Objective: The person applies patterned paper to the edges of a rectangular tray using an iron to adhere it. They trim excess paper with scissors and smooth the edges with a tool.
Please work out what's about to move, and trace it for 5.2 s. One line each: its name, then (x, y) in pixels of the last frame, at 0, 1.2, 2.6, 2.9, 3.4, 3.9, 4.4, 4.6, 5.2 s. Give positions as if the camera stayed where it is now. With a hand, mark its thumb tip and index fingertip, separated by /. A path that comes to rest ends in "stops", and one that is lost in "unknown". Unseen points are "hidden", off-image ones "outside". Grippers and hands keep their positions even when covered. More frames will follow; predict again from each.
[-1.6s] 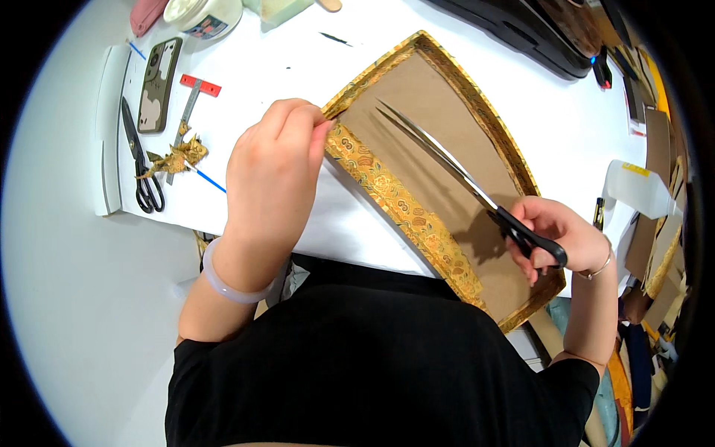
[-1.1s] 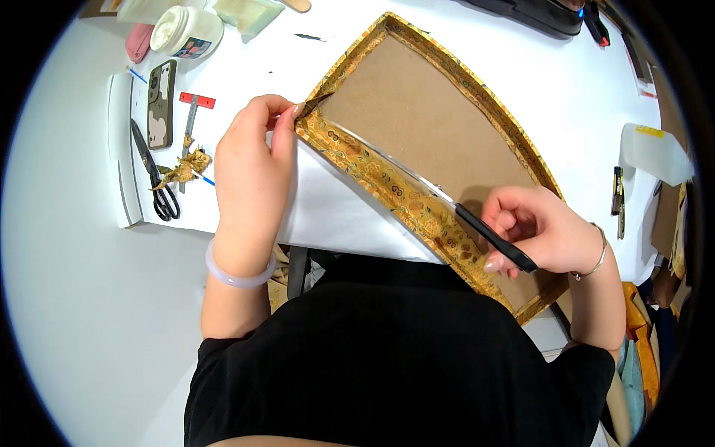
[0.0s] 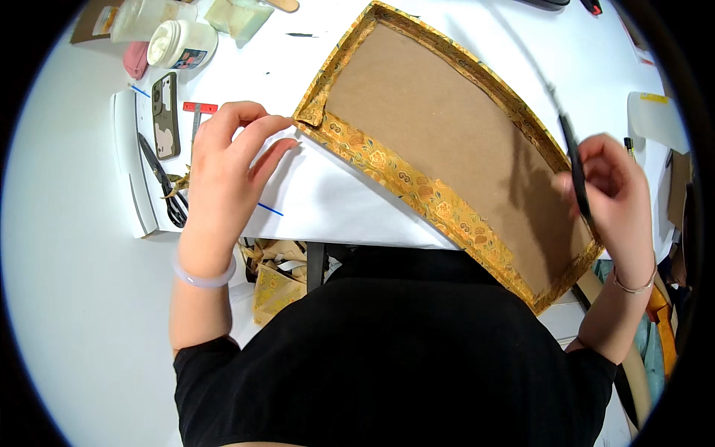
large black-handled scissors with silver blades: (562, 117) (581, 93) stops
small black thread snips: (638, 194) (638, 194) (638, 194) (638, 194) (638, 194) (523, 124) (381, 136) (356, 138) (349, 137)
left hand: (286, 143)/(279, 119) (286, 148)/(279, 129) (273, 149)/(264, 126) (288, 146)/(276, 119) (263, 134)/(258, 106) (292, 100)/(316, 92) (323, 98)/(331, 107) (257, 35)/(268, 46) (213, 128)/(227, 105)
right hand: (555, 178)/(575, 166) (330, 110)/(325, 99) (327, 109)/(328, 102) (353, 128)/(339, 100) (634, 193)/(640, 184) (540, 134)/(515, 102) (385, 147)/(383, 125) (365, 144)/(360, 122) (367, 138)/(353, 114)

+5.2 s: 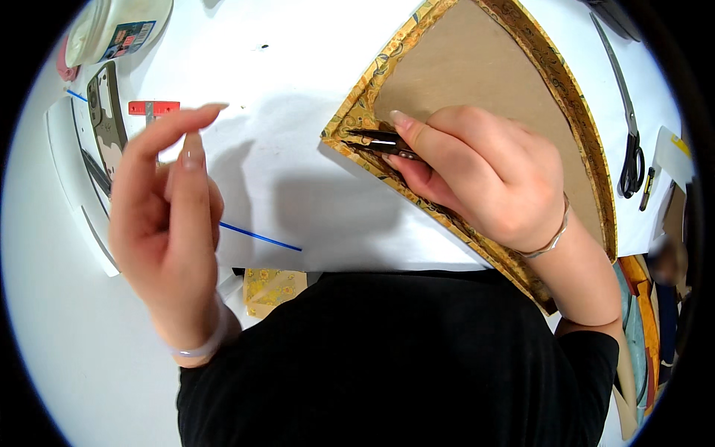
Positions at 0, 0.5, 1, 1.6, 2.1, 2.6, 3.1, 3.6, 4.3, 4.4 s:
left hand: (181, 152)/(197, 108) (222, 249)/(210, 229) (226, 259)/(210, 236) (226, 258)/(213, 243) (145, 188)/(138, 130) (321, 68)/(374, 73) (331, 164)/(333, 151) (326, 149)/(327, 138) (328, 156)/(328, 145) (326, 158)/(329, 147)

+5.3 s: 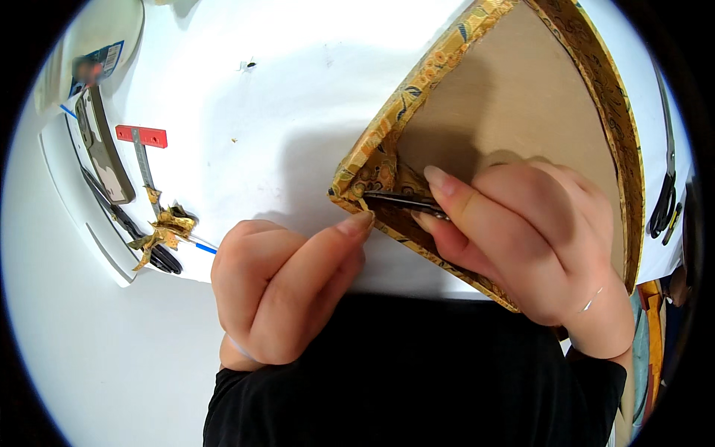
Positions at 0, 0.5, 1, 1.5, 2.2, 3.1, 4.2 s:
small black thread snips: (411, 205) (413, 213) (410, 216) (412, 221) stops
small sliver of gold patterned trim: (364, 207) (374, 214) (380, 218) (387, 223) (389, 226) (391, 225) (401, 252)
left hand: (342, 233)/(348, 215) (335, 230)/(345, 226) (347, 224)/(342, 228) (349, 229)/(348, 231) (345, 234)/(349, 232) (350, 231)/(351, 234) (346, 247)/(352, 255)
right hand: (449, 211)/(440, 181) (442, 219)/(428, 185) (434, 224)/(423, 179) (444, 230)/(432, 184) (443, 223)/(430, 184) (449, 225)/(430, 192) (461, 230)/(436, 191)

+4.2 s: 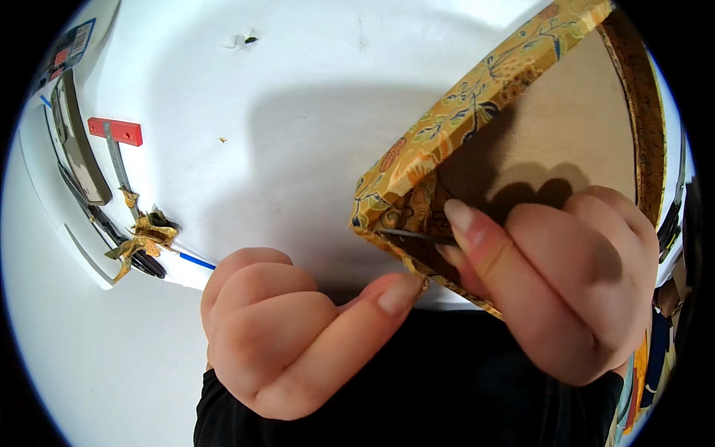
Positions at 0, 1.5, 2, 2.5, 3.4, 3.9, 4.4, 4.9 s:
rectangular cardboard tray with gold patterned edges: (542, 165) (542, 165) (542, 165) (542, 165) (551, 194) (503, 208) stops
small black thread snips: (433, 238) (646, 306) (665, 260) (659, 268) stops
small sliver of gold patterned trim: (422, 279) (128, 239) (126, 257) hidden hidden hidden hidden hidden
left hand: (356, 266)/(371, 288) (129, 252)/(133, 219) (121, 270)/(129, 261) (141, 298)/(148, 291) (306, 306)/(326, 321) (315, 298)/(363, 298) (310, 302)/(361, 287) (307, 303)/(357, 293)
right hand: (482, 251)/(471, 216) (637, 304)/(653, 301) (664, 259)/(666, 254) (641, 253)/(657, 236) (656, 227)/(670, 205) (577, 269)/(589, 241) (567, 270)/(583, 245) (565, 266)/(579, 245)

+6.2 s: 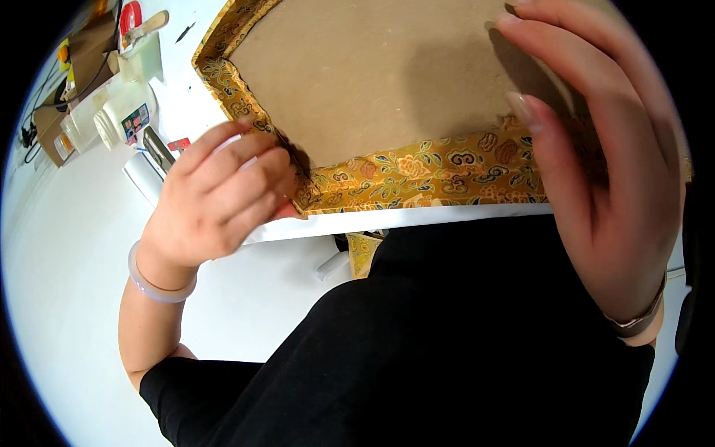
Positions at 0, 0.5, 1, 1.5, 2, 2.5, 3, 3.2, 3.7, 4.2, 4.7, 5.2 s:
black and bronze iron: hidden hidden hidden hidden hidden hidden hidden hidden hidden (284, 72) (302, 66) (333, 67)
left hand: (276, 192)/(275, 173) (286, 209)/(300, 196) (292, 213)/(304, 201) (287, 174)/(270, 128) (271, 154)/(241, 74) (267, 141)/(237, 70) (273, 112)/(246, 60) (282, 146)/(236, 110) (365, 189)/(324, 158) (361, 177)/(319, 156) (359, 180)/(323, 161) (351, 176)/(321, 165)
right hand: (490, 63)/(418, 0) (537, 76)/(486, 15) (541, 88)/(516, 25) (527, 88)/(520, 31) (521, 94)/(517, 39) (523, 94)/(517, 39) (503, 129)/(481, 61) unknown

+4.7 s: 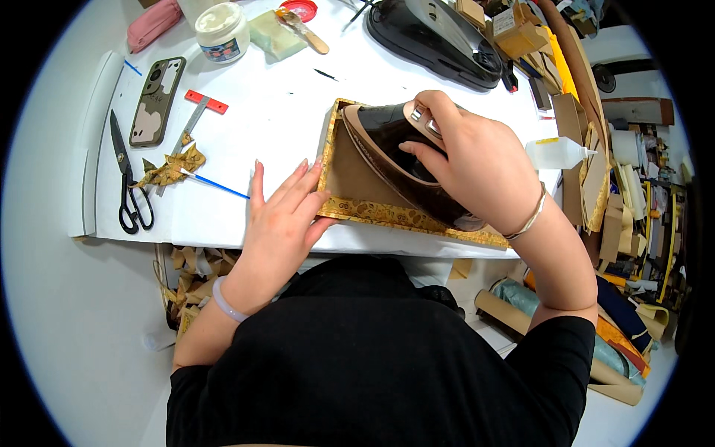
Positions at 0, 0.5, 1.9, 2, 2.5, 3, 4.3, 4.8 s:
black and bronze iron: (411, 159) (403, 164) (410, 161) (422, 166) (463, 183) (486, 192) (395, 152) (434, 178)
left hand: (326, 221)/(325, 196) (326, 216)/(324, 198) (320, 219)/(319, 199) (321, 219)/(319, 199) (315, 222)/(314, 203) (309, 223)/(310, 204) (317, 223)/(316, 200) (320, 148)/(306, 130)
right hand: (415, 144)/(430, 113) (403, 141)/(423, 119) (417, 143)/(431, 121) (430, 150)/(444, 127) (475, 173)/(490, 153) (501, 187)/(515, 164) (407, 150)/(408, 116) (451, 187)/(454, 156)

